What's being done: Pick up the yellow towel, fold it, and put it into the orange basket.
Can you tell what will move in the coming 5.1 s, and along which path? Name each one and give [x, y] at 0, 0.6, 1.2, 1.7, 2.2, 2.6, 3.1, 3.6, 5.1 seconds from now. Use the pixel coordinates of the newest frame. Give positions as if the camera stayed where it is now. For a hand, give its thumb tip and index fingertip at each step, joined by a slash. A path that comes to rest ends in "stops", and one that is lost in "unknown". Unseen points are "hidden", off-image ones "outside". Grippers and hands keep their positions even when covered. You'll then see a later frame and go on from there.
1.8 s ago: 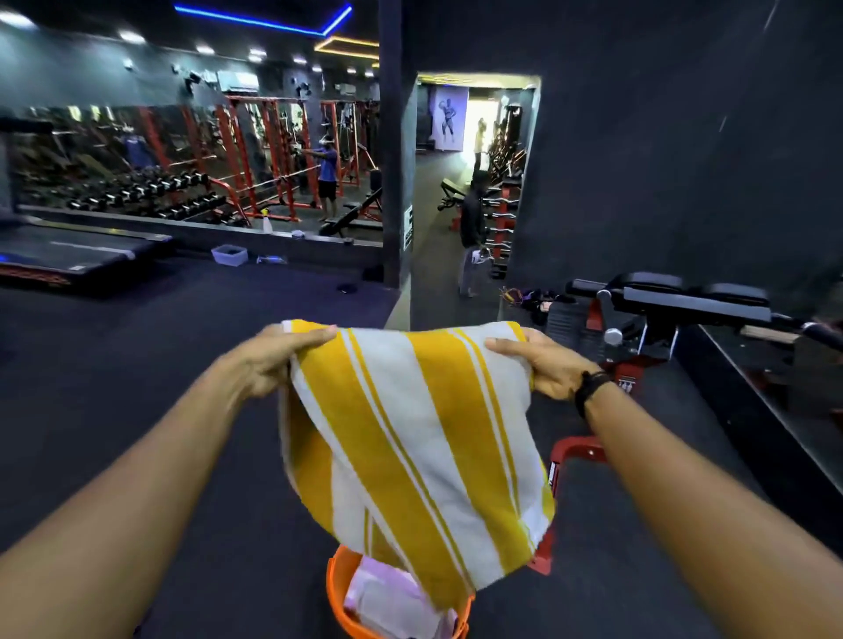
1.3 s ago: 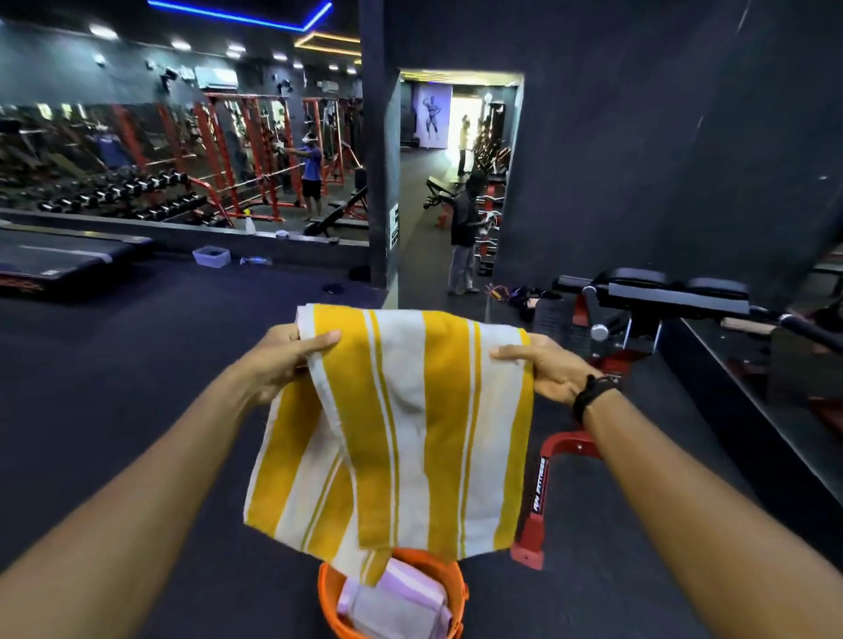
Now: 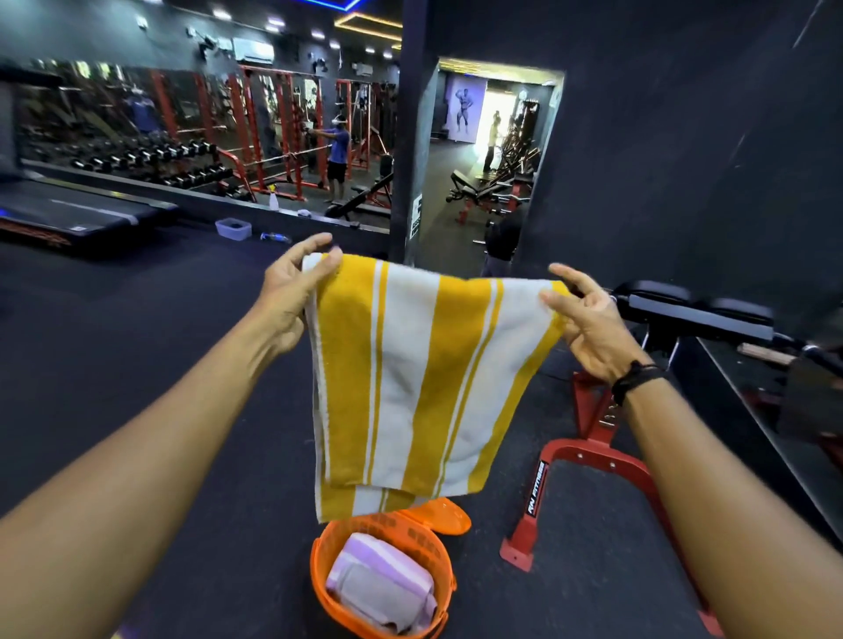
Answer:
yellow and white striped towel: [419, 382] [425, 435] [433, 401] [423, 423] [424, 443] [433, 420] [442, 426] [438, 457] [390, 424]
left hand: [342, 260]/[339, 253] [351, 322]/[344, 304] [367, 293]/[358, 282] [358, 354]/[353, 354] [352, 395]/[336, 347] [352, 362]/[336, 353] [374, 350]/[349, 356] [438, 346]/[424, 382] [315, 365]/[329, 339]
right hand: [538, 295]/[537, 280] [525, 354]/[524, 327] [547, 319]/[557, 314] [516, 385]/[506, 372] [506, 415]/[511, 388] [525, 375]/[525, 359] [504, 354]/[515, 348] [420, 400]/[413, 380] [501, 459]/[467, 421]

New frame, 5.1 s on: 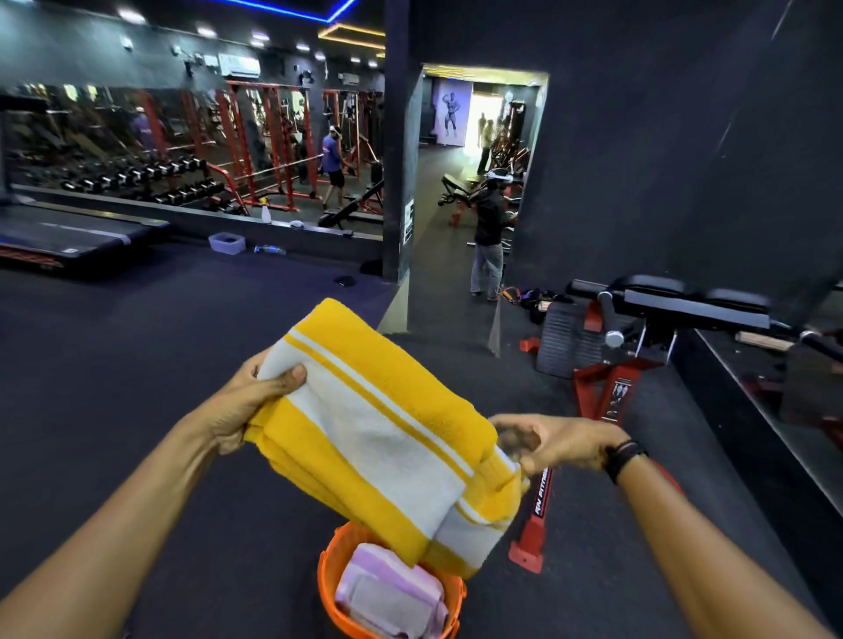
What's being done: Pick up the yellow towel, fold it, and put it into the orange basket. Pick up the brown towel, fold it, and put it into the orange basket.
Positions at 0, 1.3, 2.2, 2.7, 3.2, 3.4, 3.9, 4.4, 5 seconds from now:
yellow and white striped towel: [385, 437] [407, 465] [393, 545] [386, 601] [387, 597] [388, 590] [384, 584] stops
left hand: [307, 381]/[321, 353] [325, 439]/[320, 430] [343, 531]/[341, 530] outside [349, 619]/[381, 567] [358, 609]/[380, 561] unknown
right hand: [501, 465]/[465, 428] [435, 432]/[443, 434] [426, 536]/[444, 528] [399, 604]/[403, 563] [405, 631]/[405, 585] [405, 631]/[407, 580] [439, 465]/[447, 448] [468, 318]/[478, 303] [399, 285]/[402, 260]

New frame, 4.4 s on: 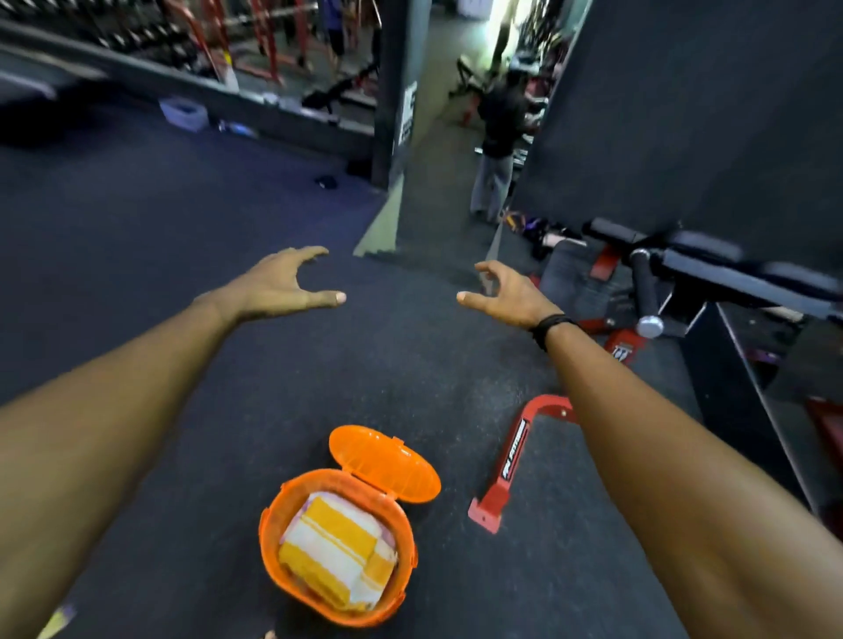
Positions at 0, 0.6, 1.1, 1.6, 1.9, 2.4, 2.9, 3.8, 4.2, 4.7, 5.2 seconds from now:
left hand: [345, 286]/[327, 241] [105, 267]/[59, 186] unknown
right hand: [460, 294]/[479, 265] [337, 246]/[354, 191] outside unknown

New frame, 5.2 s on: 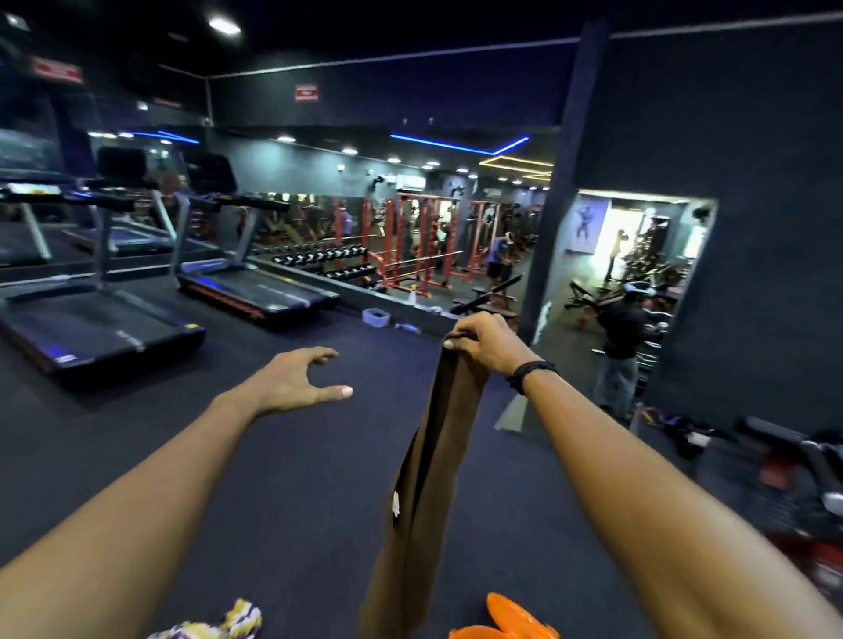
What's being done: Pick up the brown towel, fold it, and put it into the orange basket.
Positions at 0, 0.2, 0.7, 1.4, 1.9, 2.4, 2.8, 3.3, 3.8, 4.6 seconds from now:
brown towel: [428, 487] [541, 493] [749, 524] [680, 438] [648, 407] [673, 431] [706, 444] [665, 421] [654, 422] [668, 433]
left hand: [365, 392]/[349, 353] [484, 384]/[467, 351] [674, 369]/[672, 382] [676, 365]/[673, 370] [614, 313]/[606, 326] [660, 366]/[657, 360] [706, 398]/[698, 382] [634, 342]/[639, 334] [591, 342]/[596, 338] [627, 364]/[624, 372]
right hand: [454, 343]/[464, 351] [521, 360]/[536, 357] [673, 413]/[696, 397] [690, 385]/[697, 386] [697, 410]/[715, 420] [697, 382]/[694, 378] [690, 387]/[689, 383] [708, 420]/[725, 436] [713, 376]/[725, 367] [729, 397]/[722, 402]

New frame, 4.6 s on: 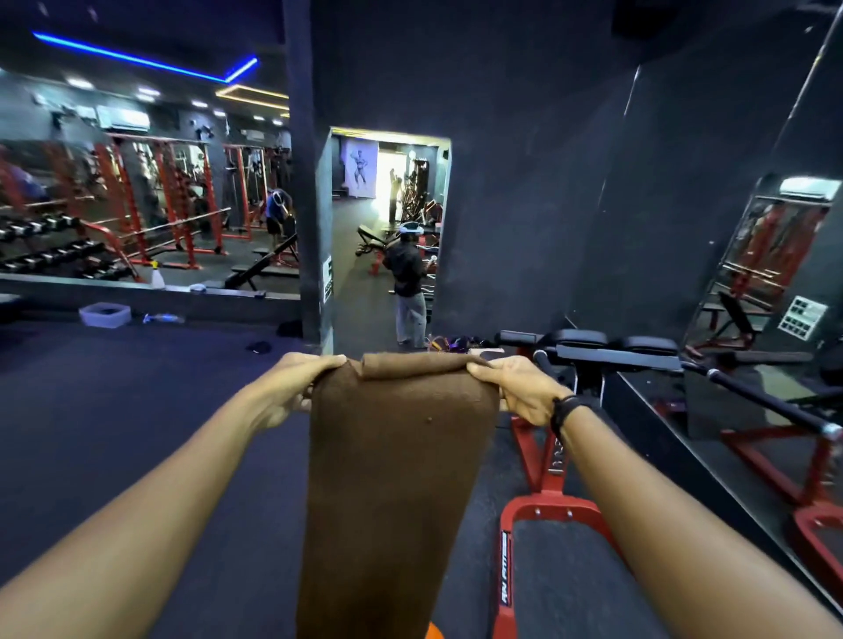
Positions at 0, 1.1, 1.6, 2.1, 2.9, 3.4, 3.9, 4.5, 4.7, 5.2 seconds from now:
brown towel: [389, 487] [419, 462] [414, 452] [417, 455] [416, 455] [415, 468] [413, 433] [407, 434] [418, 432] [410, 422]
left hand: [350, 361]/[349, 372] [368, 319]/[368, 322] [382, 344]/[382, 337] [373, 336]/[364, 333] [371, 361]/[365, 344] [367, 381]/[349, 381] [380, 386]/[368, 388] [357, 369]/[330, 343] [371, 392]/[359, 344] [371, 393]/[357, 370]
right hand: [465, 370]/[460, 376] [488, 350]/[478, 349] [500, 352]/[487, 353] [489, 346]/[481, 340] [487, 366]/[491, 343] [490, 384]/[497, 383] [485, 379]/[482, 385] [479, 389]/[497, 340] [475, 387]/[494, 338] [475, 390]/[480, 368]

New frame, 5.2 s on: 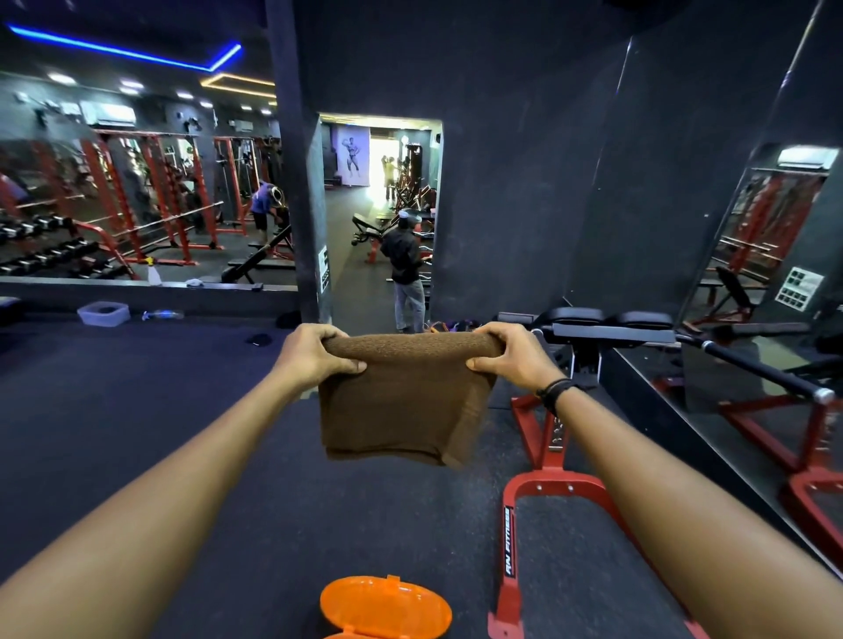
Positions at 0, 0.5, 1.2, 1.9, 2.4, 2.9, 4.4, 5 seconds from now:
brown towel: [406, 398] [407, 359] [413, 349] [407, 355] [417, 425] [432, 508] outside outside
left hand: [366, 371]/[351, 350] [366, 342]/[356, 330] [341, 338]/[332, 329] [295, 319]/[304, 308] [303, 423]/[306, 408] [302, 497]/[305, 488] outside unknown
right hand: [468, 365]/[472, 344] [461, 354]/[457, 338] [488, 318]/[471, 321] [461, 340]/[458, 313] [424, 396]/[432, 367] [432, 488]/[442, 468] outside outside/[376, 616]

